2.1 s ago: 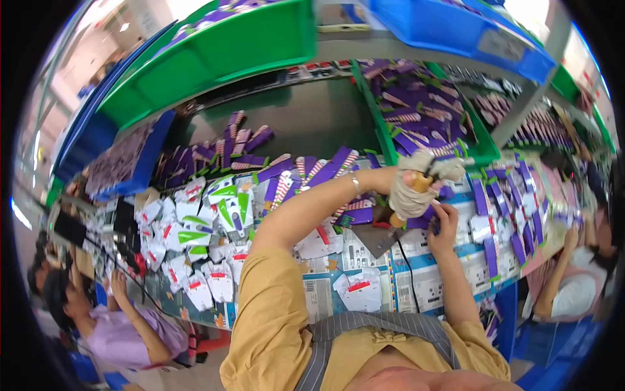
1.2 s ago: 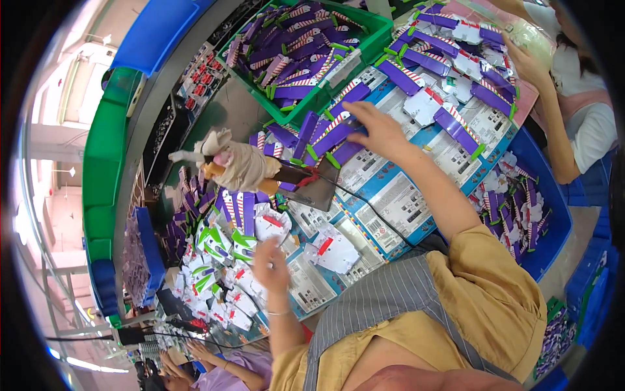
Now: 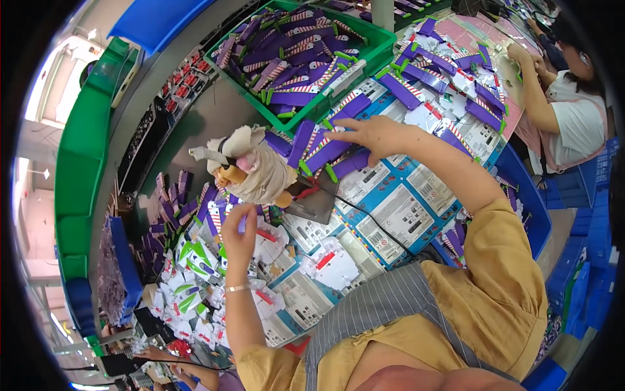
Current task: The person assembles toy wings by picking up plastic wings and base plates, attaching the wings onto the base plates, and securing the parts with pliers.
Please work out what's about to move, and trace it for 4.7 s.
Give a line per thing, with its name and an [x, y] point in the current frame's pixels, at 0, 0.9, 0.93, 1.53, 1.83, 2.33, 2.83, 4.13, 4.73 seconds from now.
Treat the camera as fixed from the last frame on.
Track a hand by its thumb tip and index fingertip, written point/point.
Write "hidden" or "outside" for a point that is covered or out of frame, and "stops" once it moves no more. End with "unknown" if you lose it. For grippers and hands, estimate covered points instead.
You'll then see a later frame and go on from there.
blue-handled pliers: hidden hidden hidden [342, 137] [385, 111] [402, 260] [382, 241] [368, 255] [353, 234]
purple striped toy wing: hidden hidden hidden [319, 153] [346, 119] [380, 285] [368, 236] [365, 268] [362, 257]
purple striped toy wing: hidden [327, 143] [322, 142] [239, 244] [261, 255] [266, 260] stops
purple striped toy wing: hidden hidden hidden [243, 224] [248, 235] stops
left hand: [253, 214]/[253, 207] [327, 155]/[334, 128] [327, 155]/[334, 130] [250, 242]/[229, 231] [266, 252]/[231, 245] [374, 283]/[373, 268] [326, 272]/[293, 259] [324, 271]/[311, 247] [338, 266]/[332, 252]
right hand: [375, 163]/[329, 137] [360, 148]/[337, 134] [354, 144]/[331, 130] [335, 147]/[338, 126] [367, 122]/[373, 111] [396, 280]/[383, 265] [389, 241]/[376, 237] [365, 260]/[347, 249] [365, 236]/[360, 223]

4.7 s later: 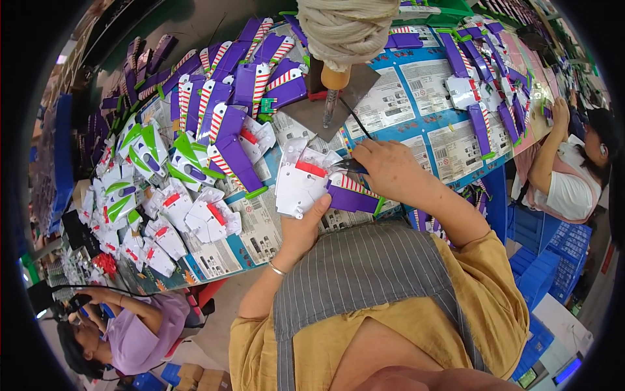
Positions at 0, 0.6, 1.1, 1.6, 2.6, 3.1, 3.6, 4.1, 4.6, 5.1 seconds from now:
blue-handled pliers: [352, 166] [334, 140] [332, 123] [328, 122] [332, 122] [361, 176] [403, 166] [344, 177] stops
white base plate with red bar: [304, 181] [297, 156] [289, 139] [288, 140] [291, 140] [333, 199] [325, 200] [325, 200] [337, 211] [339, 210]
purple striped toy wing: [353, 195] [339, 193] [346, 169] [345, 168] [351, 166] [378, 210] [377, 210] [377, 210] [388, 206] [389, 207]
purple striped toy wing: [238, 168] [238, 168] [238, 168] [238, 168] [238, 168] [238, 168] [247, 192] [295, 230] [301, 223] [306, 219]
left hand: [326, 197]/[318, 179] [317, 175]/[303, 152] [311, 154]/[295, 134] [309, 153]/[292, 134] [311, 152]/[295, 134] [326, 225]/[317, 188] [247, 199]/[228, 179] [283, 227]/[286, 218] [307, 213]/[300, 205] [312, 212]/[300, 207]
right hand: [363, 173]/[364, 157] [359, 138]/[357, 134] [356, 128]/[348, 122] [355, 128]/[347, 123] [356, 128]/[348, 122] [376, 167]/[376, 165] [402, 167]/[394, 148] [358, 188]/[340, 170] [361, 187]/[346, 175] [360, 187]/[346, 174]

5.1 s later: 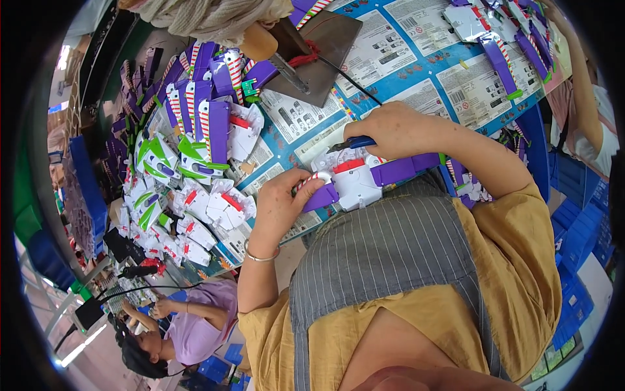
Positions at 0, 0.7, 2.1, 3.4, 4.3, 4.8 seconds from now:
blue-handled pliers: [353, 144] [381, 125] [316, 88] [320, 88] [377, 129] [491, 71]
white base plate with red bar: [353, 178] [353, 160] [316, 128] [320, 128] [367, 167] [443, 82]
purple striped toy wing: [405, 168] [412, 166] [384, 137] [388, 137] [416, 176] [489, 117]
purple striped toy wing: [318, 194] [292, 161] [260, 112] [260, 110] [312, 153] [387, 41]
left hand: [322, 185]/[311, 181] [319, 188]/[323, 177] [274, 119]/[295, 104] [277, 117]/[295, 104] [260, 156]/[251, 135] [249, 152]/[237, 122]
right hand: [370, 149]/[353, 138] [381, 141]/[363, 123] [357, 88]/[335, 85] [360, 95]/[336, 84] [401, 133]/[392, 122] [481, 70]/[473, 59]

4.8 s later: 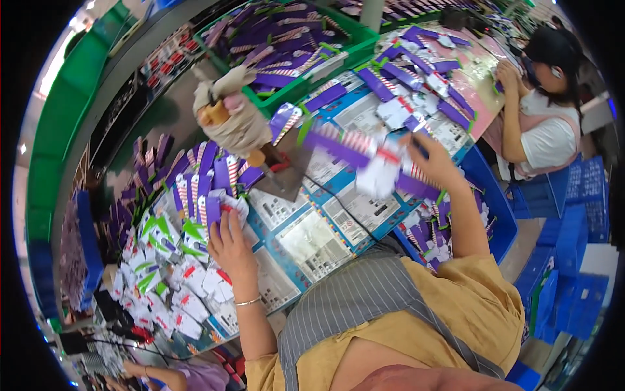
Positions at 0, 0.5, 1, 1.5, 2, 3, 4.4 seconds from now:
blue-handled pliers: [418, 147] [406, 93] [320, 116] [395, 177] [342, 266] [337, 228] [318, 220]
white base plate with red bar: [382, 168] [439, 86] [415, 97] stops
white base plate with red bar: [234, 211] [238, 243] [288, 240] [286, 245] [286, 245] [300, 252] [285, 242]
purple striped toy wing: [420, 183] [462, 113] [433, 129] stops
purple striped toy wing: [339, 146] [402, 70] [407, 72] stops
purple striped toy wing: [324, 96] [324, 96] [296, 124] [350, 214] [339, 293] [334, 245] [329, 244]
green and white toy shell: [196, 240] [242, 230] [199, 239] stops
left hand: [241, 237]/[233, 211] [242, 251]/[221, 235] [311, 262]/[304, 252] [338, 241]/[338, 226] [318, 266]/[321, 266] [301, 253]/[280, 230] [304, 252]/[293, 238]
right hand: [409, 149]/[403, 143] [411, 101]/[406, 88] [337, 112]/[329, 107] [368, 183]/[370, 174] [342, 282]/[333, 279] [336, 238]/[328, 229] [334, 223]/[327, 210]

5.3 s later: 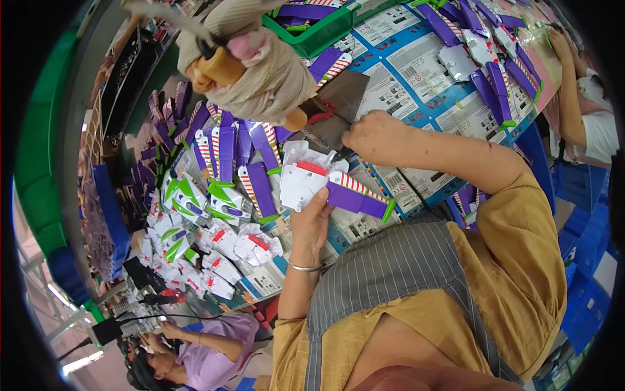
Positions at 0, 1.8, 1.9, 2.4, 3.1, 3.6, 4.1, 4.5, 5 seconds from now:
blue-handled pliers: [342, 152] [336, 140] [356, 161] [376, 185] [372, 190] [361, 223] [361, 220] [363, 208] [375, 191]
white base plate with red bar: [306, 177] [303, 170] [325, 190] [351, 218] [351, 218] [352, 224] [352, 225] [353, 222] [359, 224]
purple striped toy wing: [358, 197] [358, 177] [376, 204] [399, 218] [399, 218] [401, 221] [400, 222] [402, 221] [410, 224]
purple striped toy wing: [259, 191] [259, 191] [259, 191] [260, 195] [323, 226] [323, 229] [318, 228] [320, 227] [311, 221]
left hand: [323, 191]/[311, 175] [323, 180]/[305, 164] [344, 209]/[324, 185] [260, 184]/[248, 163] [317, 217]/[315, 210] [325, 222]/[320, 214] [325, 219]/[320, 213] [311, 215]/[301, 202] [310, 223]/[330, 196]
right hand: [362, 147]/[363, 143] [360, 144]/[355, 136] [376, 155]/[374, 150] [393, 174]/[395, 174] [391, 179]/[390, 176] [362, 206]/[357, 204] [368, 205]/[364, 204] [376, 204]/[359, 199] [389, 191]/[372, 182]

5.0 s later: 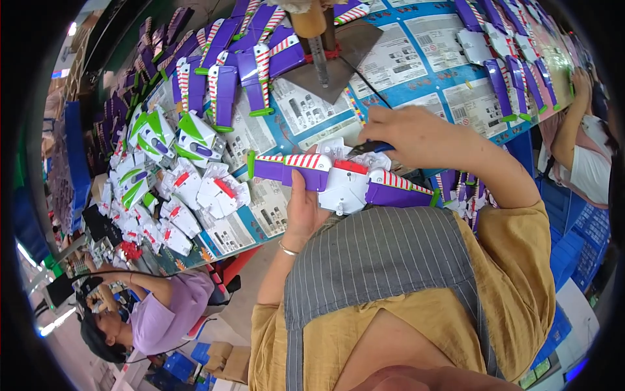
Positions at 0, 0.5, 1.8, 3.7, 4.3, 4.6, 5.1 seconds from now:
blue-handled pliers: [369, 148] [384, 94] [349, 148] [335, 87] [338, 89] [348, 98] [362, 133]
white base plate with red bar: [345, 181] [350, 185] [351, 187] hidden hidden [333, 134] [360, 169]
purple striped toy wing: [400, 192] [402, 196] [406, 200] hidden hidden [394, 156] [414, 186]
purple striped toy wing: [290, 170] [294, 173] [297, 169] hidden hidden [282, 101] [312, 147]
left hand: [289, 171]/[316, 147] [298, 174]/[322, 150] [296, 169]/[327, 155] unknown
right hand: [385, 150]/[368, 137] [374, 136]/[372, 127] [373, 137]/[370, 132] [371, 102]/[350, 91] [357, 100]/[351, 90] [361, 108]/[358, 100] [393, 142]/[392, 133]

